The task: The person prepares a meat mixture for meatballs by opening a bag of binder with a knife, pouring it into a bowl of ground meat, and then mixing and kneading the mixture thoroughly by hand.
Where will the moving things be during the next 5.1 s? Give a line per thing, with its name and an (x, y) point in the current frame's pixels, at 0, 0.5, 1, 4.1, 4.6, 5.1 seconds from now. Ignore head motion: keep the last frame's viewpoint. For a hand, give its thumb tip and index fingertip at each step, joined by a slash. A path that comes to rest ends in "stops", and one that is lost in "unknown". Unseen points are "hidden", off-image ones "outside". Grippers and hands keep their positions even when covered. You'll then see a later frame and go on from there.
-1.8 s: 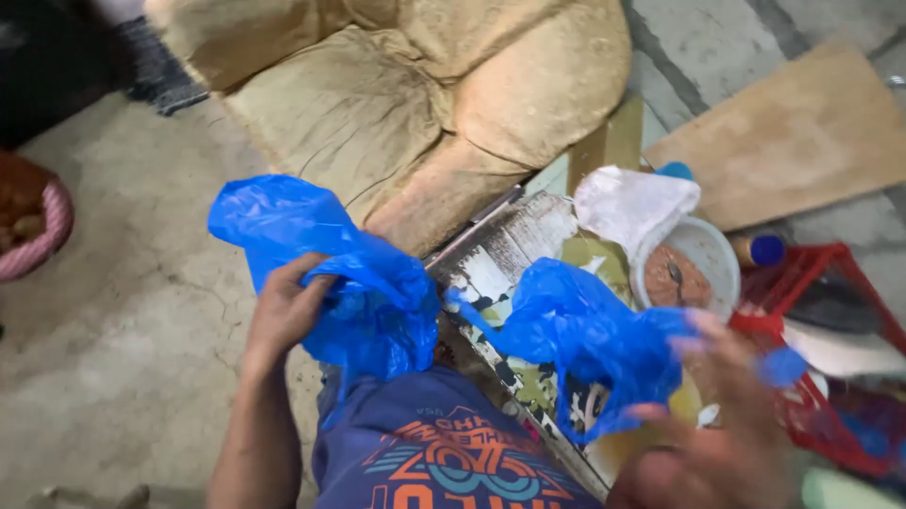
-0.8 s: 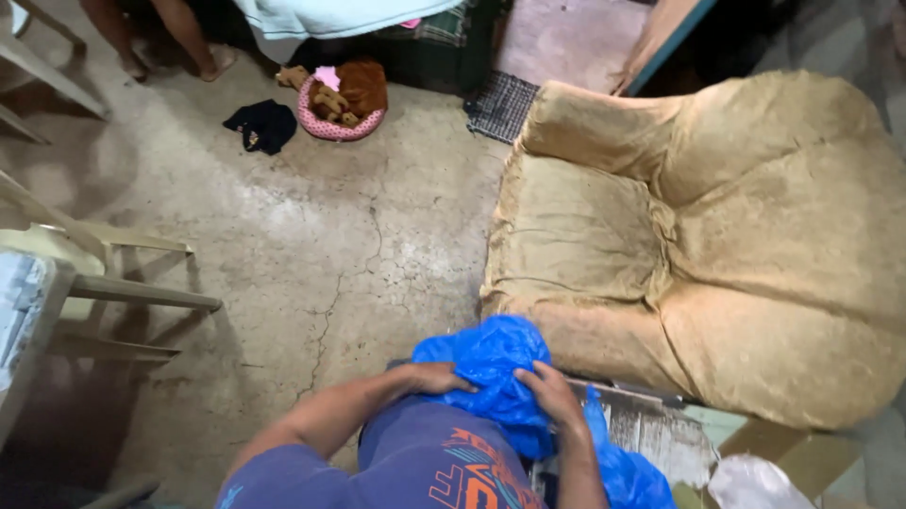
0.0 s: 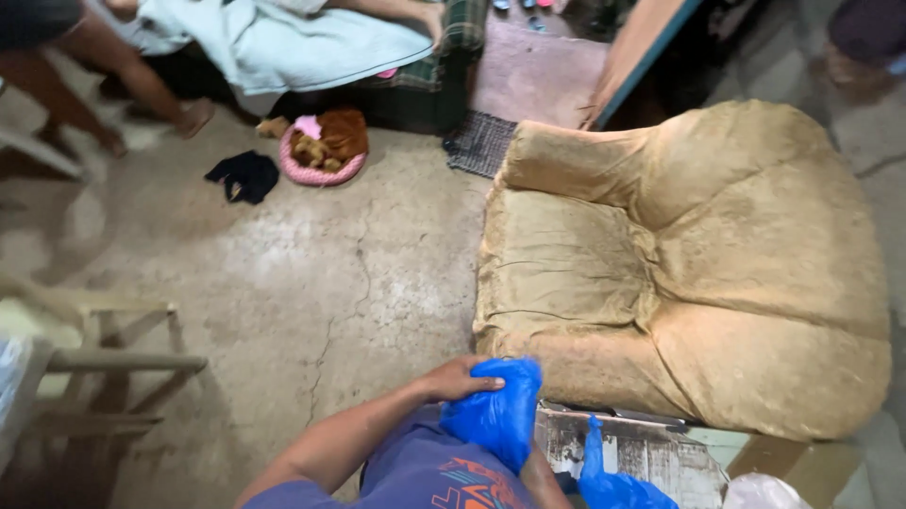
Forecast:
blue plastic bag: (498, 410) (483, 460) (513, 415) outside stops
left hand: (502, 382)/(506, 368) (475, 444)/(467, 446) (502, 381)/(527, 347) unknown
right hand: (512, 432)/(504, 419) (526, 468)/(552, 462) (526, 434)/(537, 425) unknown

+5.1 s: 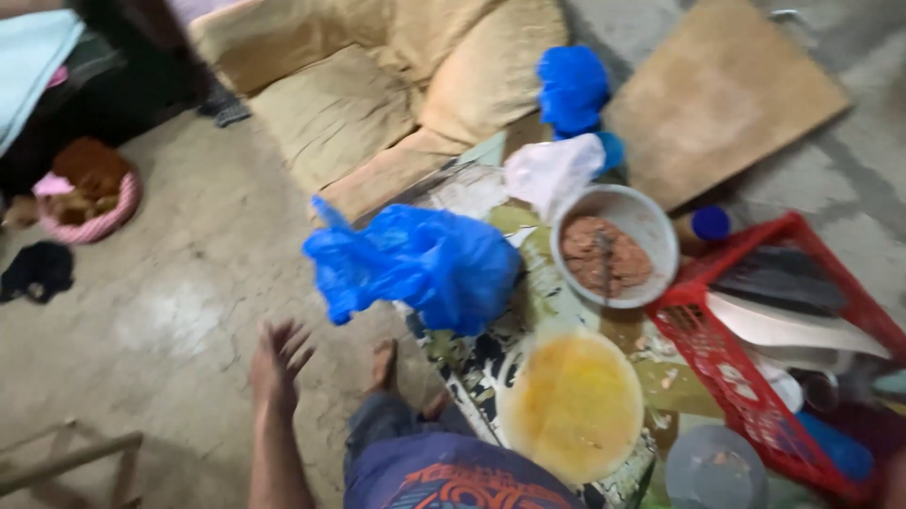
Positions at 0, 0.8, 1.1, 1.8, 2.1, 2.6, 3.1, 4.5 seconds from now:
blue plastic bag: (422, 266) (425, 302) (423, 328) (427, 336) (416, 327) (411, 324) (414, 311) (366, 279)
small clear plastic packet: hidden hidden hidden hidden (451, 329) (499, 214) (512, 223) (512, 223)
knotted white bag of binder: hidden (403, 241) (403, 241) (403, 241) (403, 241) (403, 241) (460, 298) (554, 380)
left hand: (267, 328)/(294, 322) (326, 319)/(363, 248) (301, 362)/(345, 292) (304, 321)/(354, 261) (300, 311)/(354, 254) (290, 308)/(342, 254) (320, 311)/(357, 259) (256, 242)/(234, 244)

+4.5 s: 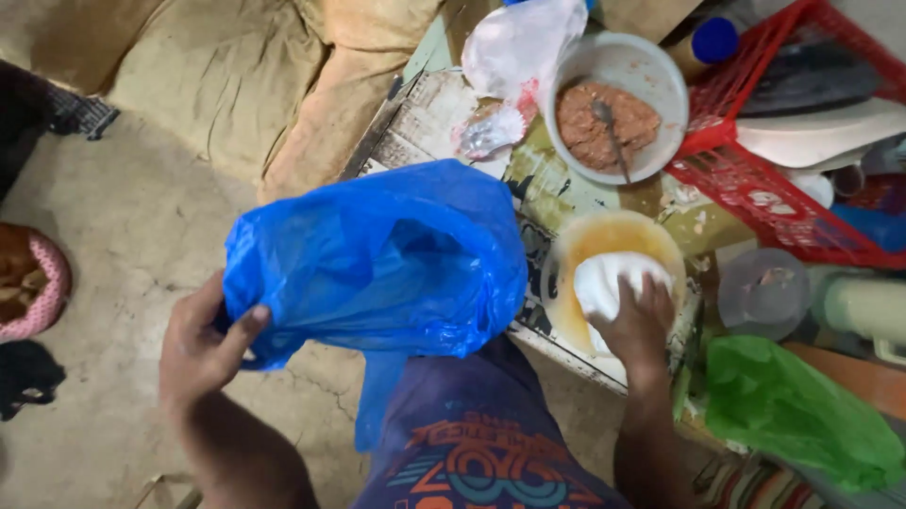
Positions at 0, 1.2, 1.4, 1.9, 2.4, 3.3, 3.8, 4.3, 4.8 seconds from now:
blue plastic bag: (379, 266) (349, 368) (351, 350) (339, 329) (338, 357) (345, 295) (366, 115) outside outside
left hand: (261, 306)/(237, 320) (371, 356)/(367, 336) (301, 369)/(305, 362) (283, 339)/(295, 335) (344, 332)/(363, 327) (341, 301)/(334, 275) (393, 189)/(328, 108) unknown
right hand: (584, 317)/(611, 276) (367, 355)/(346, 321) (380, 319)/(380, 315) (364, 343)/(361, 325) (331, 368)/(290, 344) (359, 276)/(345, 241) (387, 120)/(372, 93) outside outside

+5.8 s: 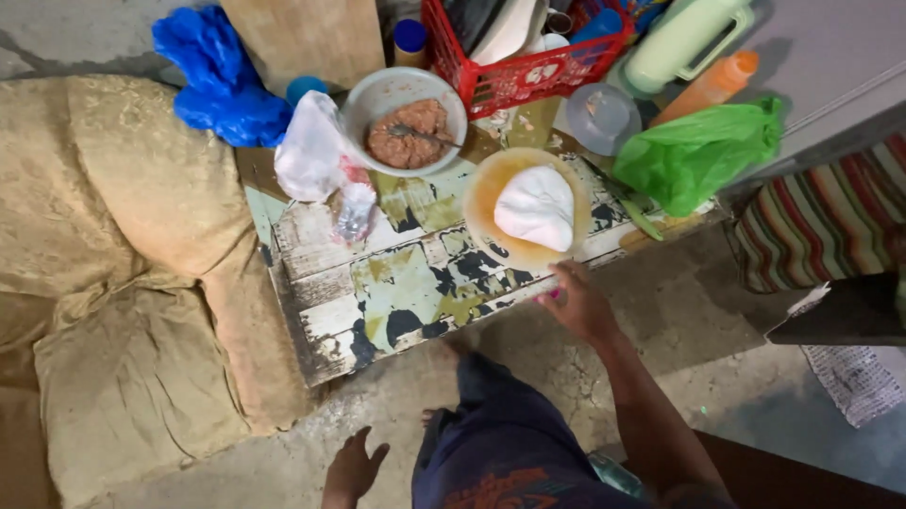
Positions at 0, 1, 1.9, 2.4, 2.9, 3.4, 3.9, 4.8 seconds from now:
knotted white bag of binder: (535, 206) (545, 207) (641, 116) (577, 169) (570, 171) (573, 163) (565, 147) (553, 80)
round yellow-stained cutting board: (525, 209) (524, 215) (497, 250) (395, 336) (338, 315) stops
bowl of ground meat with spoon: (405, 122) (405, 122) (405, 122) (405, 122) (405, 122) (412, 116) (465, 231) (474, 247)
left hand: (387, 443)/(368, 427) (495, 251)/(484, 255) (452, 280)/(451, 298) (381, 397)/(375, 406) (345, 339)/(329, 363) (439, 161)/(441, 156) (497, 288)/(500, 292) (506, 306)/(494, 299)
right hand: (542, 298)/(550, 267) (549, 164)/(548, 176) (684, 103)/(684, 101) (608, 133)/(613, 141) (599, 135)/(596, 143) (597, 138)/(598, 150) (580, 118)/(579, 127) (591, 26)/(597, 36)

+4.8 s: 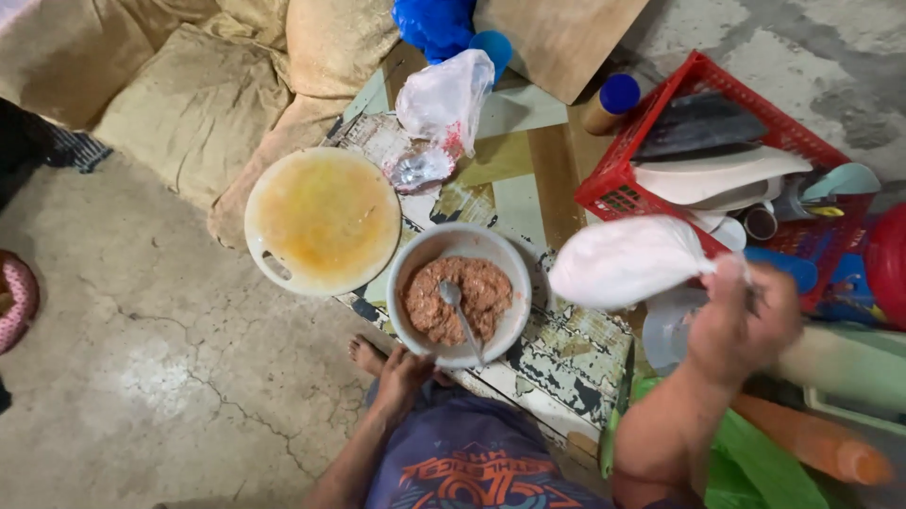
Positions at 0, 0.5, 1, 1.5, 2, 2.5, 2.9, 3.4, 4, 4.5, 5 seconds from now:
small clear plastic packet: (420, 168) (420, 168) (417, 152) (559, 104) (561, 122) stops
knotted white bag of binder: (627, 262) (596, 350) (579, 332) (591, 330) (607, 346) (602, 355) (594, 348) (597, 341) (602, 346) (586, 351) (560, 347)
bowl of ground meat with spoon: (459, 294) (501, 201) stops
left hand: (422, 361)/(425, 345) (423, 235)/(421, 229) (427, 175)/(406, 182) (529, 118)/(551, 72) (599, 360)/(621, 335) (607, 366)/(623, 358) (587, 337)/(588, 329) (581, 340)/(590, 335) (599, 348)/(616, 343) (580, 353)/(587, 346) (544, 338)/(544, 333)
right hand: (733, 260)/(728, 274) (653, 364)/(650, 362) (602, 349)/(597, 352) (603, 343)/(601, 352) (636, 362)/(633, 366) (625, 377)/(632, 366) (589, 353)/(606, 335) (582, 349)/(589, 340) (591, 347)/(594, 339) (560, 375)/(607, 341) (583, 320)/(584, 302)

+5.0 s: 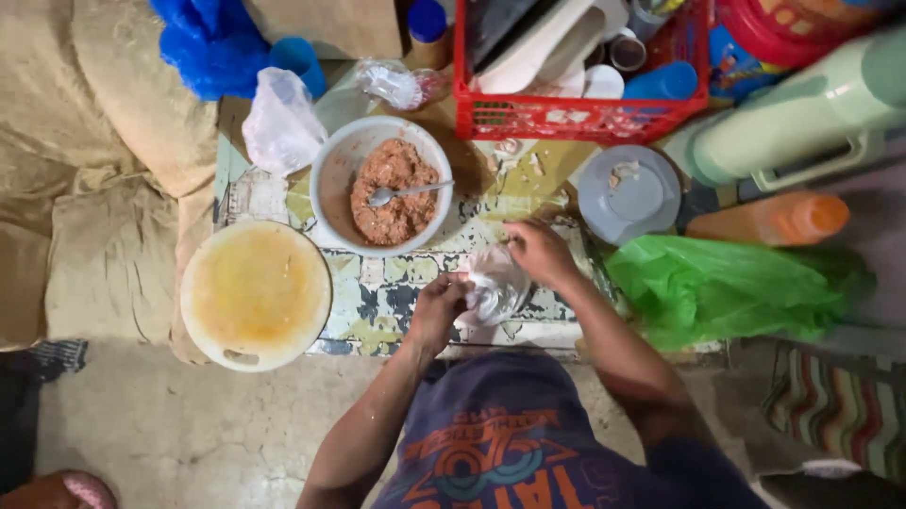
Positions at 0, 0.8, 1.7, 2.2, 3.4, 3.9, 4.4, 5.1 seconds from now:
green-handled knife: (606, 283) (606, 283) (606, 283) (606, 283) (606, 283) (603, 288) (482, 290) (470, 303)
left hand: (472, 285)/(474, 280) (469, 288)/(473, 283) (481, 287)/(480, 281) (483, 296)/(489, 288) (506, 303)/(486, 277) (466, 285)/(468, 269) (447, 269)/(449, 275) (446, 273)/(454, 269)
right hand: (508, 246)/(501, 229) (484, 283)/(481, 281) (483, 288)/(488, 278) (486, 295)/(494, 288) (540, 275)/(544, 264) (596, 313)/(608, 293) (479, 315)/(480, 316) (466, 323)/(465, 322)

